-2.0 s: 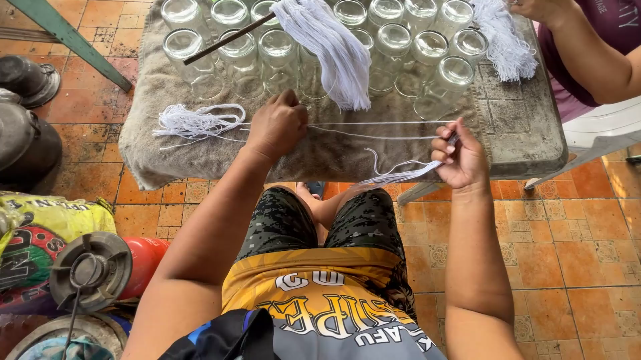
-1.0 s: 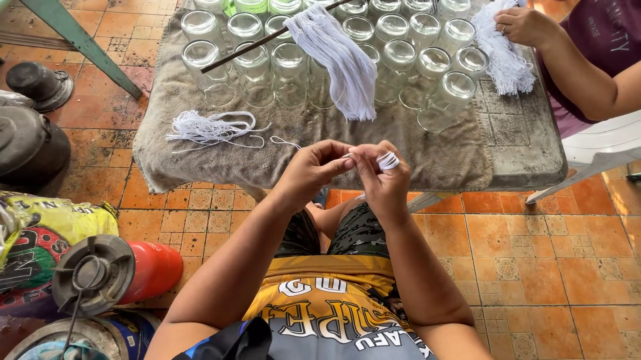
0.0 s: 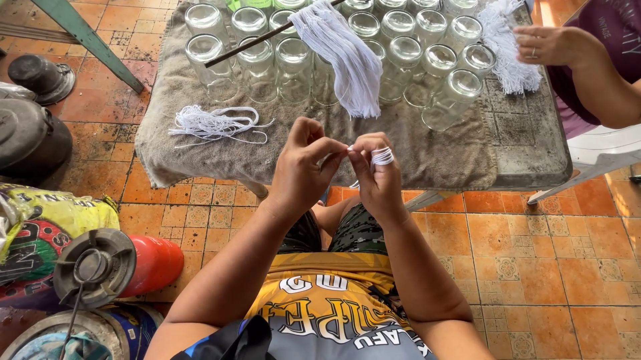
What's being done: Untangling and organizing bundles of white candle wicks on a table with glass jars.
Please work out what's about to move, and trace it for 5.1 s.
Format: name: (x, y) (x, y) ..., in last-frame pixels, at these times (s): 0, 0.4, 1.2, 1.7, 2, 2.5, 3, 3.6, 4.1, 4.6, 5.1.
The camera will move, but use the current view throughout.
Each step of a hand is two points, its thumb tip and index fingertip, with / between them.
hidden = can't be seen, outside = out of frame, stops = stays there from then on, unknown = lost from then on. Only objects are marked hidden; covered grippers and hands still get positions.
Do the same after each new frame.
tangled pile of white wicks: (208, 123) (208, 123) (208, 123) (208, 123) (208, 123) (208, 123) (221, 123) (230, 128) stops
small straightened bunch of white wicks: (380, 158) (373, 167) (389, 169) (397, 156) (350, 177) (342, 171) (376, 154) (438, 167) (444, 168) (438, 167) (454, 164)
left hand: (344, 151)/(344, 147) (348, 153)/(346, 149) (349, 166)/(347, 160) (278, 140)/(273, 145) (293, 126)/(289, 128) (340, 145)/(334, 144) (280, 130)/(276, 126) (297, 122)/(299, 118) (314, 124)/(314, 121) (288, 137)/(287, 135) (292, 129)/(288, 129)
right hand: (352, 150)/(352, 151) (355, 151)/(353, 153) (411, 173)/(414, 160) (370, 161)/(365, 155) (330, 177)/(322, 165) (317, 177)/(315, 175) (353, 139)/(354, 140) (431, 136)/(431, 139) (442, 135)/(438, 129) (423, 145)/(424, 134) (468, 141)/(468, 125)

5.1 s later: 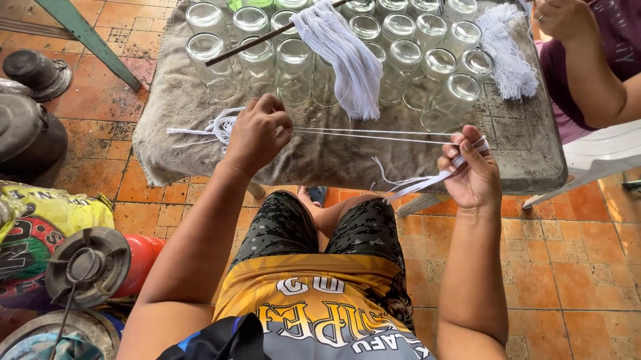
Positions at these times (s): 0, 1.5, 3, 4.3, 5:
tangled pile of white wicks: (221, 127) (221, 127) (221, 127) (232, 127) (256, 132)
small straightened bunch of white wicks: (451, 168) (349, 190) (364, 168) (416, 155) (334, 158)
left hand: (290, 131)/(286, 130) (358, 155)/(358, 150) (356, 151)/(354, 146) (254, 158)/(249, 155) (297, 159)/(293, 136)
right hand: (464, 146)/(464, 129) (356, 155)/(353, 152) (389, 145)/(382, 153) (407, 126)/(421, 101) (315, 128)/(313, 129)

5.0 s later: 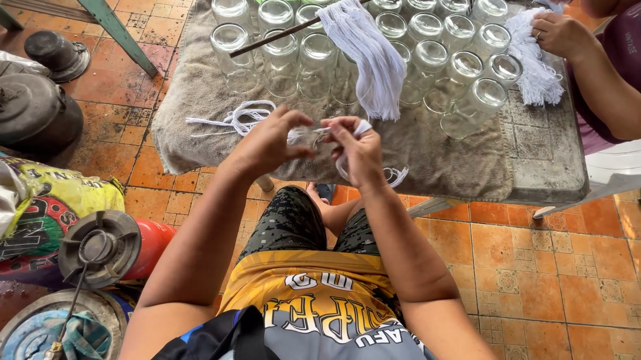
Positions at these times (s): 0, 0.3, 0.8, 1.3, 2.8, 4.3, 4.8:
tangled pile of white wicks: (275, 124) (273, 124) (231, 111) stops
small straightened bunch of white wicks: (351, 155) (416, 157) (457, 176) (461, 175) (462, 175) (467, 165) (413, 152)
left hand: (313, 154)/(310, 130) (265, 129)/(269, 122) (222, 102)/(223, 85) (333, 131)/(324, 130) (360, 136)/(355, 133) (313, 117)/(306, 118) (369, 148)/(374, 143)
right hand: (333, 124)/(331, 125) (424, 121)/(424, 123) (468, 137)/(466, 142) (486, 137)/(481, 144) (485, 138)/(486, 134) (470, 129)/(494, 120) (377, 142)/(399, 111)

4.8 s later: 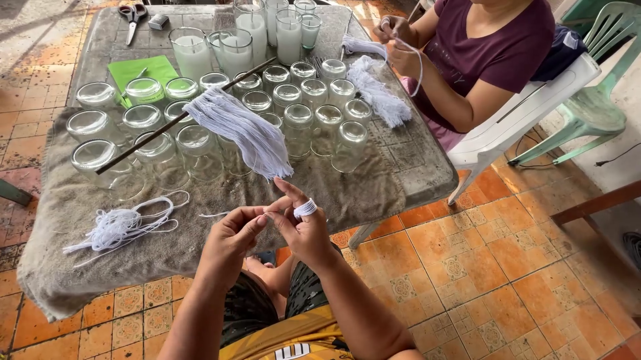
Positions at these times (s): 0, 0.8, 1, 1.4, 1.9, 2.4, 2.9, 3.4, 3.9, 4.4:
tangled pile of white wicks: (118, 226) (118, 226) (118, 226) (118, 226) (118, 226) (118, 226) (118, 226) (141, 235) (175, 226) (158, 218)
small straightened bunch of white wicks: (304, 209) (281, 232) (290, 222) (290, 229) (268, 244) (302, 214) (298, 212) (271, 233) (323, 215) (334, 214)
left hand: (266, 219)/(270, 211) (258, 212)/(255, 207) (264, 213)/(262, 210) (265, 219)/(262, 216) (251, 219)/(254, 215) (265, 234)/(263, 236) (189, 227)/(185, 229) (239, 216)/(239, 211) (140, 215)/(146, 216) (153, 217)/(156, 216)
right hand: (269, 212)/(275, 180) (270, 215)/(268, 214) (276, 214)/(272, 213) (274, 218)/(271, 217) (280, 223)/(277, 240) (347, 187)/(308, 165) (270, 213)/(268, 189) (248, 215)/(248, 214) (323, 171)/(323, 176) (340, 168)/(337, 173)

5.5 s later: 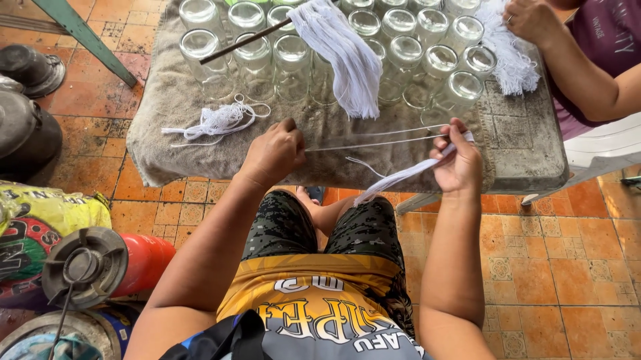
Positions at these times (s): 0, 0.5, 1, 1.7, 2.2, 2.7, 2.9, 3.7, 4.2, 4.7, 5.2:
tangled pile of white wicks: (220, 119) (220, 119) (220, 119) (220, 119) (220, 119) (220, 119) (220, 119) (201, 123) (255, 140) (246, 126) (229, 129)
small straightened bunch of white wicks: (421, 166) (419, 160) (378, 145) (355, 148) (357, 147) (345, 151) (335, 162) (316, 144) (327, 161) (409, 166) (413, 167)
left hand: (304, 152)/(296, 150) (277, 131)/(273, 134) (336, 140)/(337, 136) (325, 125)/(325, 120) (326, 131)/(323, 132) (330, 134)/(330, 129) (327, 136)/(331, 132) (283, 126)/(276, 119) (274, 155)/(272, 136) (238, 115)/(244, 110) (351, 125)/(352, 124)
right hand: (453, 128)/(454, 122) (430, 120)/(450, 106) (340, 134)/(364, 102) (339, 132)/(337, 132) (333, 135)/(337, 132) (364, 124)/(357, 139) (319, 185)/(324, 181) (291, 143)/(294, 101) (325, 116)/(324, 118) (430, 118)/(426, 124) (436, 124)/(431, 133)

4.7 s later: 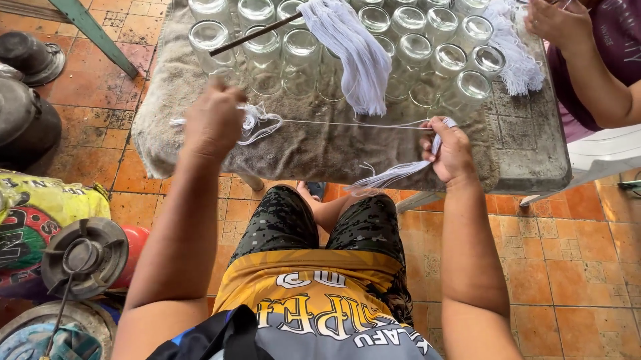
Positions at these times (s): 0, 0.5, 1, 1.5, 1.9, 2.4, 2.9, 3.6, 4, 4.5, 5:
tangled pile of white wicks: (250, 122) (235, 125) stops
small straightened bunch of white wicks: (413, 166) (416, 167) (413, 168) (413, 165) (413, 165) (433, 162) (394, 145) (354, 182) (382, 154) (385, 154) (370, 160)
left hand: (242, 111)/(248, 106) (355, 124)/(356, 123) (365, 128)/(360, 124) (305, 116)/(300, 113) (311, 127)/(306, 125) (305, 121)/(297, 118) (374, 131)/(380, 118) (367, 159)/(366, 157) (357, 135)/(357, 129) (358, 137)/(357, 136) (358, 137)/(360, 131)
right hand: (435, 118)/(431, 125) (440, 124)/(435, 134) (448, 124)/(442, 137) (457, 119)/(456, 134) (461, 120)/(459, 134) (478, 124)/(471, 126) (363, 133)/(365, 140) (360, 154)/(368, 159) (369, 139)/(366, 140) (365, 139)/(366, 139) (394, 132)/(383, 145)

